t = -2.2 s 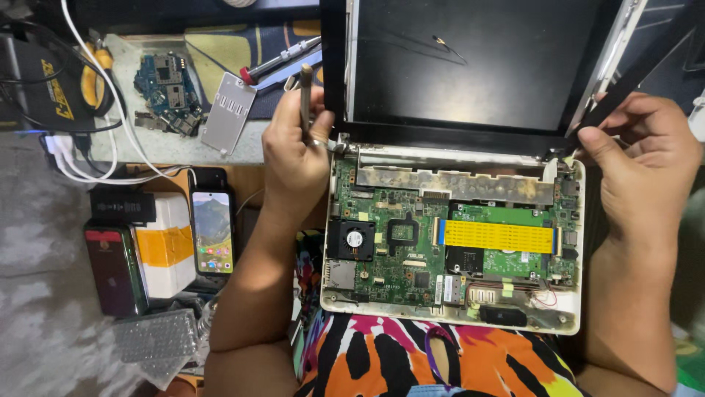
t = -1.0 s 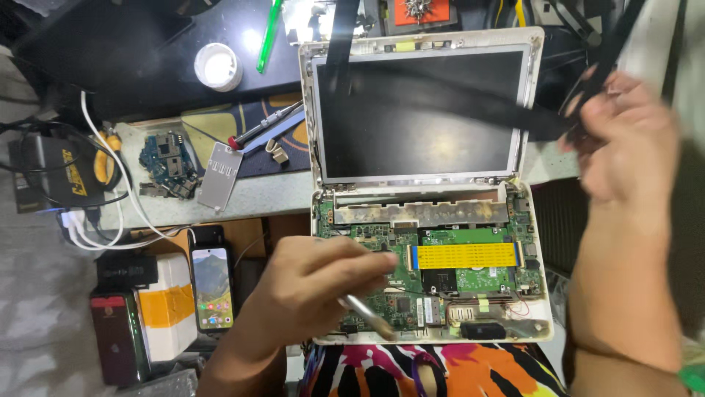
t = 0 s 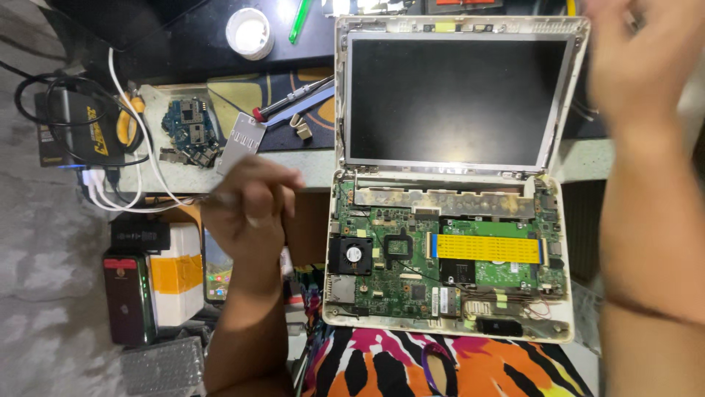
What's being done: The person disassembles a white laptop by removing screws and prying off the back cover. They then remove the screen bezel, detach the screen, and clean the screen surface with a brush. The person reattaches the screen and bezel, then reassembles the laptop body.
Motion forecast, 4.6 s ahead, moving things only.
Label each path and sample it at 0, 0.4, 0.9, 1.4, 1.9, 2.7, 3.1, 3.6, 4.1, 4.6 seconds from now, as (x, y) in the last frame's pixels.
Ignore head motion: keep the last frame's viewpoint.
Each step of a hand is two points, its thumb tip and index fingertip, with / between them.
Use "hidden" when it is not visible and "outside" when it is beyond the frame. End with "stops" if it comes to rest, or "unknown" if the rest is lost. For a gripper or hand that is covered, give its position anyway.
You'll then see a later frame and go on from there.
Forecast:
white laptop: (446, 194) (446, 194) (440, 209) (452, 207) (444, 206) (448, 201) (449, 200) (456, 200) (448, 207) (455, 200)
metal pry tool: (220, 200) (253, 213) (328, 230) (328, 258) (343, 273) (293, 232) (361, 227) (364, 235) (346, 238) (343, 181)
left hand: (268, 191)/(294, 177) (301, 191)/(305, 181) (329, 225)/(349, 213) (330, 248)/(340, 237) (328, 262)/(348, 244) (335, 206)/(331, 190) (362, 205)/(361, 185) (365, 206)/(362, 188) (358, 203)/(354, 182) (351, 168)/(354, 144)
right hand: (557, 46)/(581, 24) (461, 155)/(468, 94) (466, 335)/(462, 313) (509, 307)/(492, 284) (539, 308)/(507, 279) (523, 129)/(541, 101) (524, 126)/(542, 90) (534, 121)/(547, 82) (534, 122)/(580, 64) (579, 106)/(596, 79)

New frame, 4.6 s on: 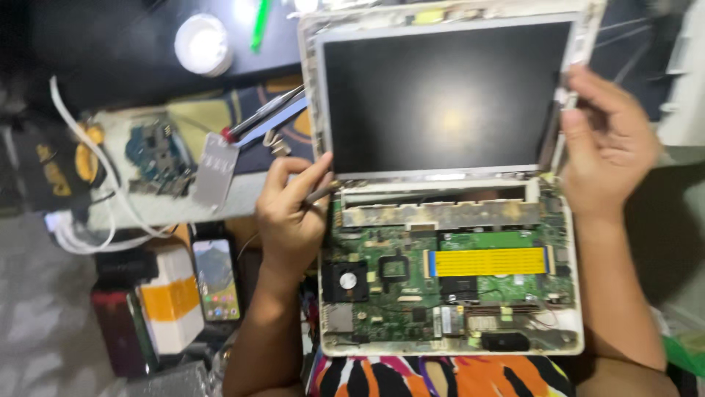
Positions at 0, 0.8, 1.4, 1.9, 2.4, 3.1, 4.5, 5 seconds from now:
white laptop: (441, 205) (434, 203) (433, 203) (433, 203) (433, 201) (431, 201) (440, 206) (459, 201)
metal pry tool: (319, 193) (318, 191) (367, 112) (502, 86) (621, 64) (601, 50) (607, 58) (570, 58)
green toothbrush: (260, 24) (260, 24) (260, 24) (260, 24) (278, 60) (299, 101) (496, 53) (476, 165)
left hand: (327, 178)/(327, 152) (324, 179)/(325, 152) (333, 161)/(357, 118) (496, 195)/(512, 165) (270, 11)/(279, 14) (259, 156)/(282, 132) (420, 90)/(454, 66) (408, 134)/(453, 129)
right hand: (566, 96)/(584, 66) (579, 91)/(584, 76) (572, 109)/(571, 134) (525, 164)/(528, 149) (614, 111)/(583, 133) (600, 112)/(576, 129) (600, 101)/(586, 107) (585, 49)/(581, 40)

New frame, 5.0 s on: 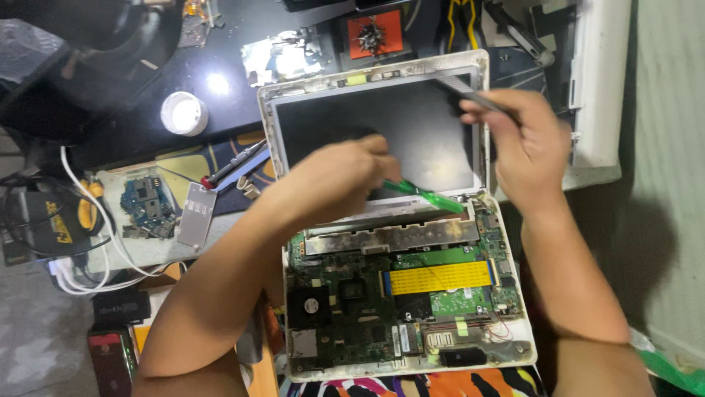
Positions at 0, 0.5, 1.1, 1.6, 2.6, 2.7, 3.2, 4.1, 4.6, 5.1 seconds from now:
white laptop: (392, 227) (383, 237) (383, 233) stops
metal pry tool: (476, 99) (514, 51) (499, 51) (481, 52) (478, 62) (478, 66) (490, 68) (480, 48) (425, 116) (377, 137)
green toothbrush: (419, 193) (409, 101) (367, 102) (262, 190) (285, 223) (268, 225) (336, 218) (202, 61) (200, 72) (200, 72)
left hand: (359, 170)/(396, 163) (359, 128)/(375, 118) (317, 142)/(341, 133) (213, 206)/(234, 184) (242, 229)/(269, 215) (224, 231)/(248, 217) (293, 223)/(317, 202) (201, 124)/(198, 90) (267, 111)/(271, 79) (321, 160)/(327, 142)
right hand: (484, 93)/(483, 85) (513, 73)/(508, 67) (505, 78)/(505, 70) (494, 82)/(496, 79) (491, 92)/(494, 86) (492, 91)/(496, 86) (498, 96)/(491, 100) (487, 87)/(488, 91) (446, 129)/(452, 119) (401, 149)/(405, 114)

